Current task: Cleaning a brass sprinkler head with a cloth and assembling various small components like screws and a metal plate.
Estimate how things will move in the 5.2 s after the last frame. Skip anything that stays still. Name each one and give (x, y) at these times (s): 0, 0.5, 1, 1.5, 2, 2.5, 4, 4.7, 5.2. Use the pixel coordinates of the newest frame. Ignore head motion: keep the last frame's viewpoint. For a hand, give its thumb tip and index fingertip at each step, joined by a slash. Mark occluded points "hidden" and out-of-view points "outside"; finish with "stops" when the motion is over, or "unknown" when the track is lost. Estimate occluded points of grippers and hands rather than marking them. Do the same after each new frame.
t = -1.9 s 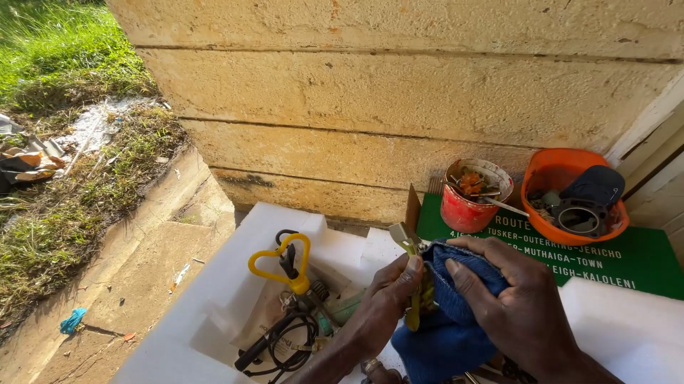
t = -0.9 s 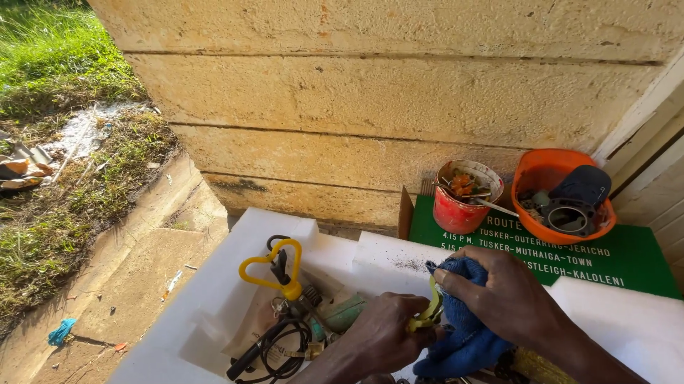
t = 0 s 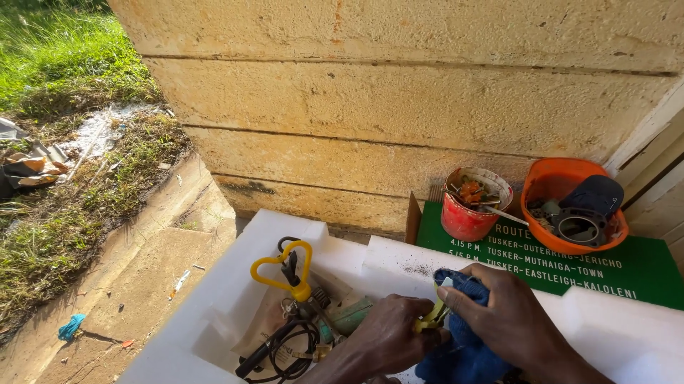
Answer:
brass sprinkler head: (434, 311) (442, 312) (415, 293) (403, 287) (401, 288) (401, 279) (405, 308) (405, 304) (403, 314)
blue cloth: (460, 336) (480, 341) (492, 326) (452, 334) (462, 338) (418, 336) (458, 347) (456, 340) (445, 351)
left hand: (450, 333)/(427, 337) (452, 337)/(438, 339) (407, 257)/(432, 284) (392, 250)/(425, 276) (387, 245)/(425, 270) (407, 259)/(424, 259) (424, 275)/(444, 273) (420, 272)/(439, 271) (434, 295)/(447, 284)
right hand: (439, 287)/(450, 299) (454, 301)/(449, 303) (487, 255)/(476, 251) (435, 306)/(431, 281) (435, 293)/(431, 286) (397, 349)/(401, 324) (452, 326)/(427, 300) (447, 322)/(431, 289) (435, 346)/(428, 323)

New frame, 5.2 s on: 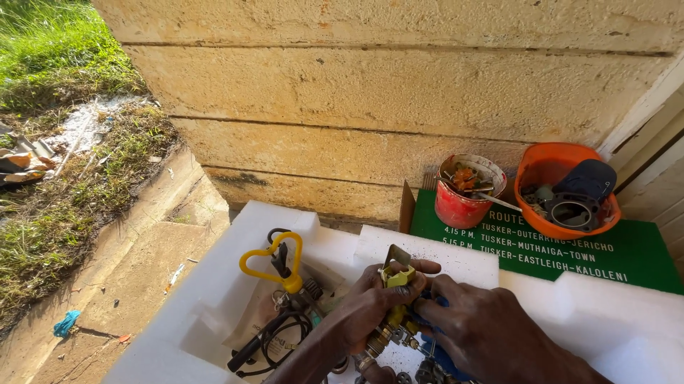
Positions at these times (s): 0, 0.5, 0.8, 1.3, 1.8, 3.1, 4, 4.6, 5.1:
brass sprinkler head: (395, 301) (398, 302) (399, 298) (399, 302) (401, 302) (394, 292) (383, 282) (375, 273) (373, 271)
blue cloth: (438, 336) (436, 343) (455, 331) (439, 343) (467, 314) (462, 327) hidden (445, 332) (526, 363)
left hand: (427, 281)/(440, 270) (426, 279)/(443, 271) (418, 267)/(439, 263) (426, 280)/(444, 268) (413, 271)/(444, 256) (390, 246)/(435, 243) (380, 237)/(408, 239) (368, 228)/(391, 227) (362, 227)/(395, 240)
right hand: (428, 332)/(421, 310) (443, 328)/(420, 309) (440, 298)/(430, 279) (425, 343)/(416, 324) (455, 275)/(445, 255) (446, 296)/(428, 275) (419, 345)/(403, 310) (462, 318)/(457, 317) (513, 375)/(513, 352)

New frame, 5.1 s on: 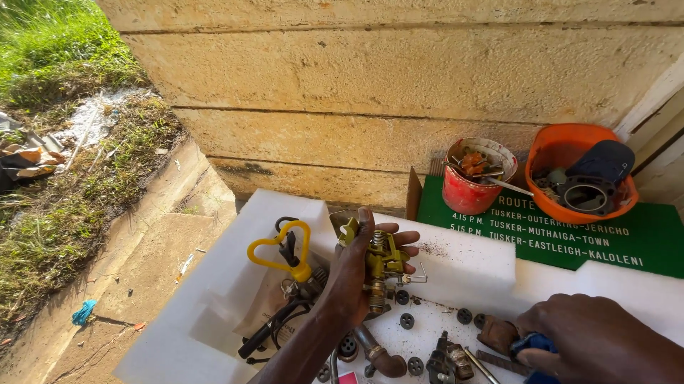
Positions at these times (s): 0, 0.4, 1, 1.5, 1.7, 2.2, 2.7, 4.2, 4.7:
brass sprinkler head: (378, 259) (384, 259) (389, 264) (395, 260) (401, 259) (387, 254) (382, 253) (389, 251) (393, 258)
blue cloth: (537, 352) (598, 344) stops
thin metal hand tool: hidden hidden hidden hidden hidden (465, 259) (466, 283) (457, 259) (468, 252)
left hand: (366, 214)/(400, 228) (367, 217)/(400, 226) (389, 222)/(408, 246) (408, 246)/(422, 242) (412, 261)/(428, 247) (394, 236)/(412, 222) (387, 229)/(403, 215) (391, 230)/(407, 219) (378, 224)/(410, 216)
right hand: (522, 361)/(523, 339) (473, 342)/(467, 322) (487, 383)/(471, 356) outside outside (488, 279)/(481, 281) (481, 300)/(475, 293) (469, 285)/(463, 263) (479, 282)/(474, 262)

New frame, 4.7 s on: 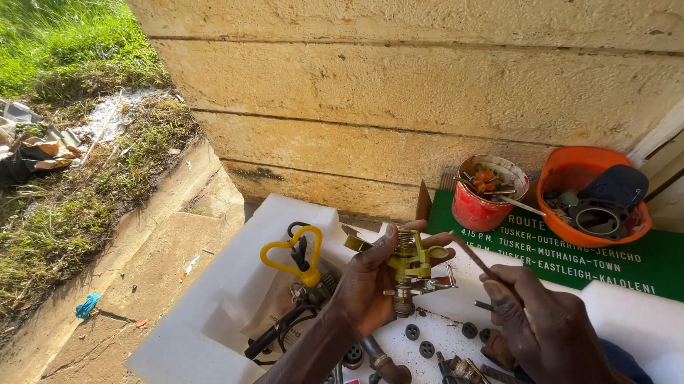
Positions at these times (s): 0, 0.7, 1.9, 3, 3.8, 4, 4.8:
brass sprinkler head: (407, 265) (406, 268) (417, 275) (435, 262) (440, 263) (436, 261) (429, 255)
thin metal hand tool: (481, 265) (478, 275) (468, 302) (483, 278) (482, 280) (509, 252) (475, 288)
left hand: (394, 230)/(426, 225) (424, 263)/(432, 234) (431, 261)/(445, 244) (453, 283)/(453, 272) (457, 292)/(455, 280) (444, 289)/(451, 269) (437, 275)/(426, 254)
right hand: (491, 295)/(486, 275) (490, 289)/(475, 279) (446, 305)/(437, 298) (468, 286)/(469, 259) (460, 281)/(461, 263) (488, 266)/(473, 276) (468, 305)/(461, 315)

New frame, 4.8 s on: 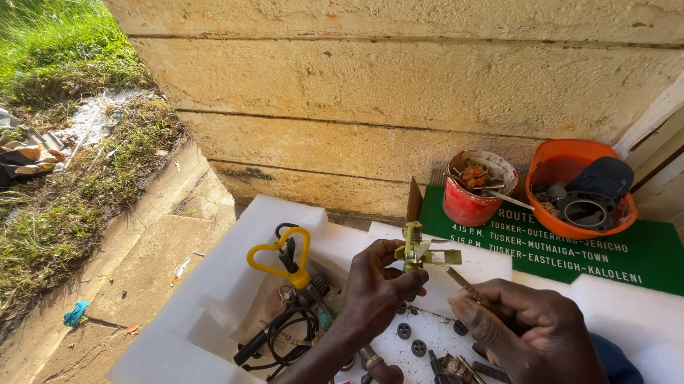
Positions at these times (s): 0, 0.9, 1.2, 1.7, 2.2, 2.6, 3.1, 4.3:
brass sprinkler head: (419, 254) (428, 245) (429, 245) (421, 254) (422, 255) (431, 260) (410, 251) (427, 271)
thin metal hand tool: (465, 286) (496, 244) (500, 244) (494, 246) (494, 243) (511, 235) (481, 263) (471, 297)
left hand: (427, 274)/(416, 253) (424, 267)/(394, 219) (424, 265)/(397, 228) (395, 240)/(383, 230) (397, 241)/(373, 229) (405, 239)/(427, 263) (407, 246)/(410, 244) (430, 270)/(436, 276)
right hand: (458, 304)/(452, 314) (478, 263)/(466, 262) (482, 261)/(474, 259) (481, 264)/(465, 266) (481, 260)/(471, 279) (503, 249)/(483, 273) (492, 282)/(471, 252) (461, 311)/(458, 296)

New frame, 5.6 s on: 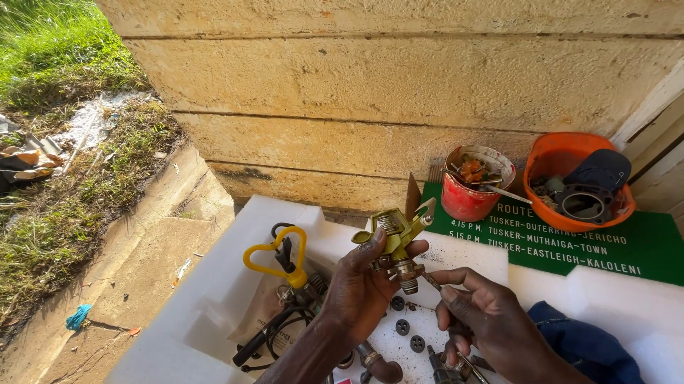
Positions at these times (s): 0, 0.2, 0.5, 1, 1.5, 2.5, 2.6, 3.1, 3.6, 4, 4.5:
brass sprinkler head: (397, 241) (404, 247) (388, 238) (388, 235) (392, 240) (389, 237) (388, 236) (393, 237) (396, 236) (386, 235) (379, 234)
thin metal hand tool: (440, 289) (430, 306) (427, 297) (441, 286) (441, 285) (444, 287) (443, 286) (441, 284) (437, 298) (420, 295) (434, 277)
left hand: (382, 232)/(407, 228) (385, 235)/(427, 240) (372, 229)/(406, 230) (384, 228)/(402, 233) (389, 230)/(408, 236) (378, 227)/(403, 232) (379, 227)/(402, 232) (384, 227)/(404, 231) (388, 231)/(410, 239) (375, 228)/(395, 232) (372, 226)/(388, 234)
right hand: (441, 292)/(423, 278) (427, 306)/(407, 299) (436, 300)/(425, 310) (450, 302)/(442, 283) (445, 297)/(434, 293) (451, 306)/(445, 285) (451, 305)/(446, 284) (449, 303)/(448, 283) (434, 295)/(426, 307) (436, 305)/(429, 318) (442, 300)/(441, 274)

